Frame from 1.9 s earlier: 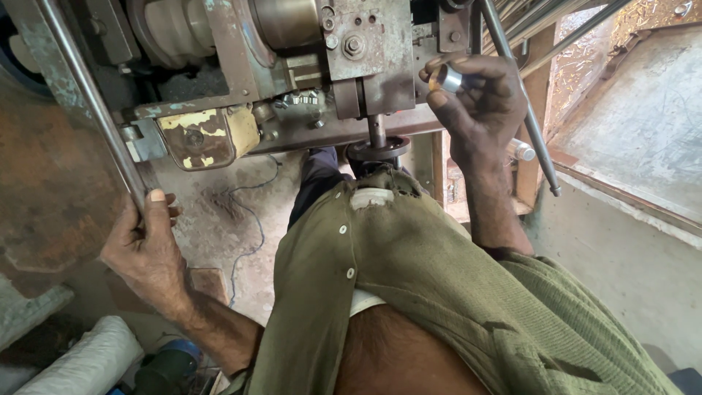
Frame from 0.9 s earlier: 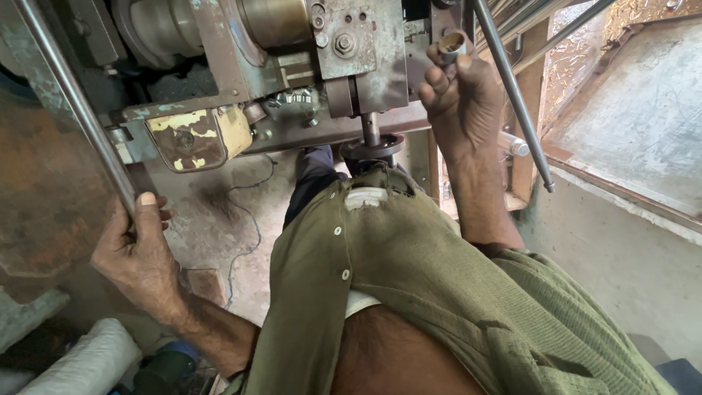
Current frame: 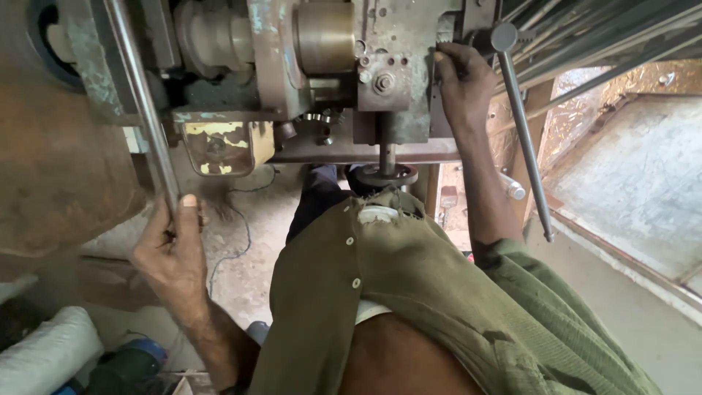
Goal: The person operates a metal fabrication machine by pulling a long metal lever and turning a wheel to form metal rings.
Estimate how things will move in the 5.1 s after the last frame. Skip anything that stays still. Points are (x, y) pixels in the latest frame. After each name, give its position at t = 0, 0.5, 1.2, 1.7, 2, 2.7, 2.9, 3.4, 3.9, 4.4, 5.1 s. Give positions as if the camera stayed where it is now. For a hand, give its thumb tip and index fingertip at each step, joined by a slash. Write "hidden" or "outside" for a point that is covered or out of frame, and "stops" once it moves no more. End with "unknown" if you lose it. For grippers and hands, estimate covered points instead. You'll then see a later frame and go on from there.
long steel lever: (143, 99) (139, 96) (142, 104) (149, 98) (137, 94) (150, 93) (152, 95) (146, 116) (145, 106) (144, 99) (166, 107)
short metal tube piece: (437, 53) (368, 44) (408, 36) (444, 29) (420, 67) (413, 116) (416, 124) (377, 141) (344, 150) (340, 139) (381, 132)
left hand: (188, 201)/(178, 184) (184, 202)/(165, 183) (184, 204)/(176, 189) (191, 199)/(173, 181) (186, 199)/(173, 177) (196, 195)/(180, 175) (198, 197)/(181, 176) (195, 206)/(183, 186) (199, 208)/(174, 178) (195, 201)/(177, 169) (215, 193)/(187, 164)
right hand: (438, 57)/(443, 44) (382, 41)/(383, 25) (375, 45)/(386, 38) (451, 26)/(449, 17) (430, 63)/(432, 52) (428, 126)/(431, 98) (432, 130)/(430, 106) (380, 160)/(434, 108) (344, 168)/(405, 121) (344, 156)/(394, 106) (392, 140)/(393, 119)

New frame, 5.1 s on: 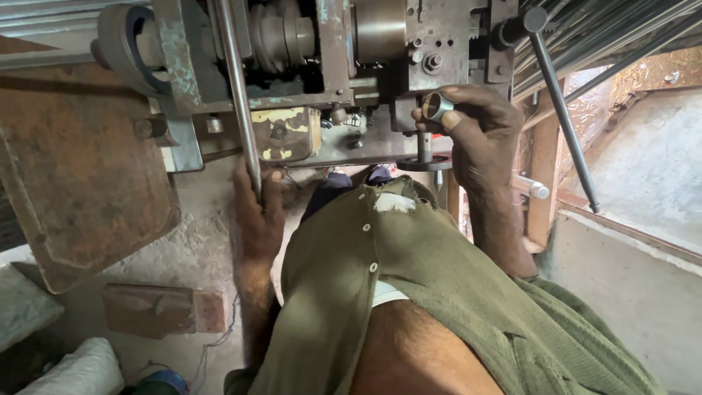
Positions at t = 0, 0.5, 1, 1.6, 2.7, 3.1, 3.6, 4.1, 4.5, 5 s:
long steel lever: (239, 97) (253, 109) (238, 122) (236, 124) (212, 111) (218, 92) (172, 98) (175, 103) (149, 102) (137, 104)
short metal tube piece: (438, 108) (428, 124) hidden hidden hidden hidden hidden hidden hidden hidden
dark metal handwheel: (424, 163) (424, 163) (424, 163) (424, 163) (420, 169) (423, 163) (415, 159) (414, 159) (408, 159) (418, 158)
left hand: (276, 176)/(251, 150) (283, 172)/(263, 151) (272, 182)/(252, 171) (251, 200)/(246, 195) (193, 218)/(180, 215) (207, 205)/(197, 192) (117, 213)/(104, 205) (73, 225)/(104, 221) (41, 248)/(52, 228) (26, 236)/(63, 226)
right hand: (448, 114)/(449, 95) (432, 126)/(432, 114) (366, 170)/(364, 158) (438, 196)/(448, 205) (413, 179)/(413, 182) (412, 189)/(410, 191) (387, 181)/(393, 180) (384, 163)/(381, 157) (382, 177)/(378, 157) (385, 172)/(382, 165)

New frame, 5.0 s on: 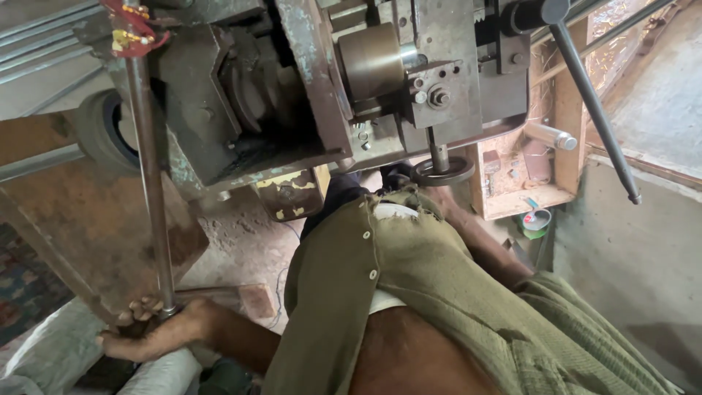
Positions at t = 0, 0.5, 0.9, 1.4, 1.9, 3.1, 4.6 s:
left hand: (97, 340)/(123, 321) (94, 337)/(118, 318) (97, 338)/(121, 315) (98, 339)/(122, 315) (98, 335)/(125, 317) (101, 328)/(127, 314) (147, 309)/(125, 321)
right hand: (407, 181)/(403, 170) (423, 184)/(417, 181) (420, 183)/(420, 177) (427, 185)/(422, 174) (470, 173)/(447, 177) (492, 162)/(459, 178) (425, 181)/(420, 172)

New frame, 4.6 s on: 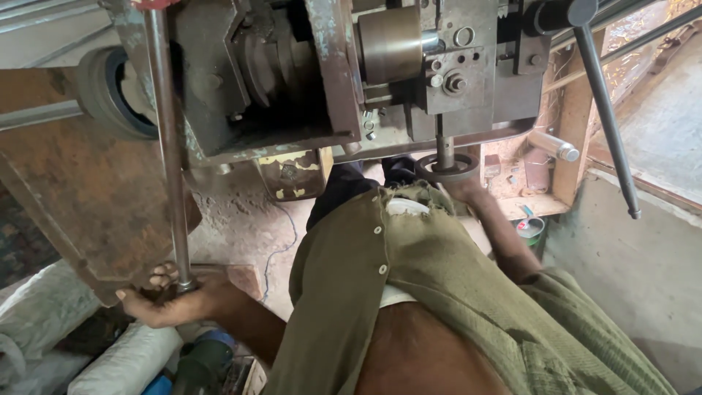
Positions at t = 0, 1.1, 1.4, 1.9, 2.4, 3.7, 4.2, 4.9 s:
long steel lever: (170, 154) (154, 153) (154, 153) (156, 154) (164, 155) (155, 152) stops
left hand: (147, 282)/(123, 293) (92, 301)/(114, 288) (94, 301)/(110, 285) (95, 300)/(109, 283) (128, 305)/(114, 292) (92, 300)/(119, 289) (91, 301)/(110, 282) (98, 298)/(111, 282)
right hand: (434, 175)/(429, 166) (498, 161)/(464, 169) (484, 163)/(458, 170) (462, 183)/(456, 185) (433, 180)/(429, 171) (488, 164)/(460, 163) (485, 162)/(458, 169) (427, 185)/(419, 186)

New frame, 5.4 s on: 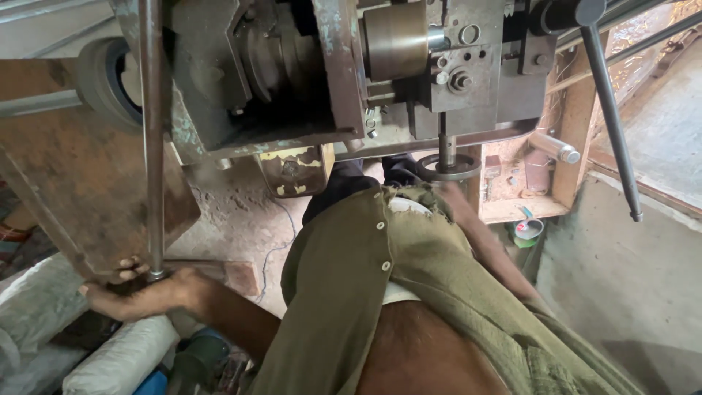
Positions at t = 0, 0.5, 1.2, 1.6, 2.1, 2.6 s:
left hand: (88, 294)/(104, 276) (87, 292)/(111, 278) (89, 291)/(121, 283) (91, 290)/(111, 277) (120, 290)/(109, 276) (87, 293)/(115, 281)
right hand: (431, 185)/(423, 174) (452, 171)/(443, 173) (473, 165)/(458, 162) (457, 170)/(451, 170) (445, 171)/(443, 166) (438, 173)/(438, 162)

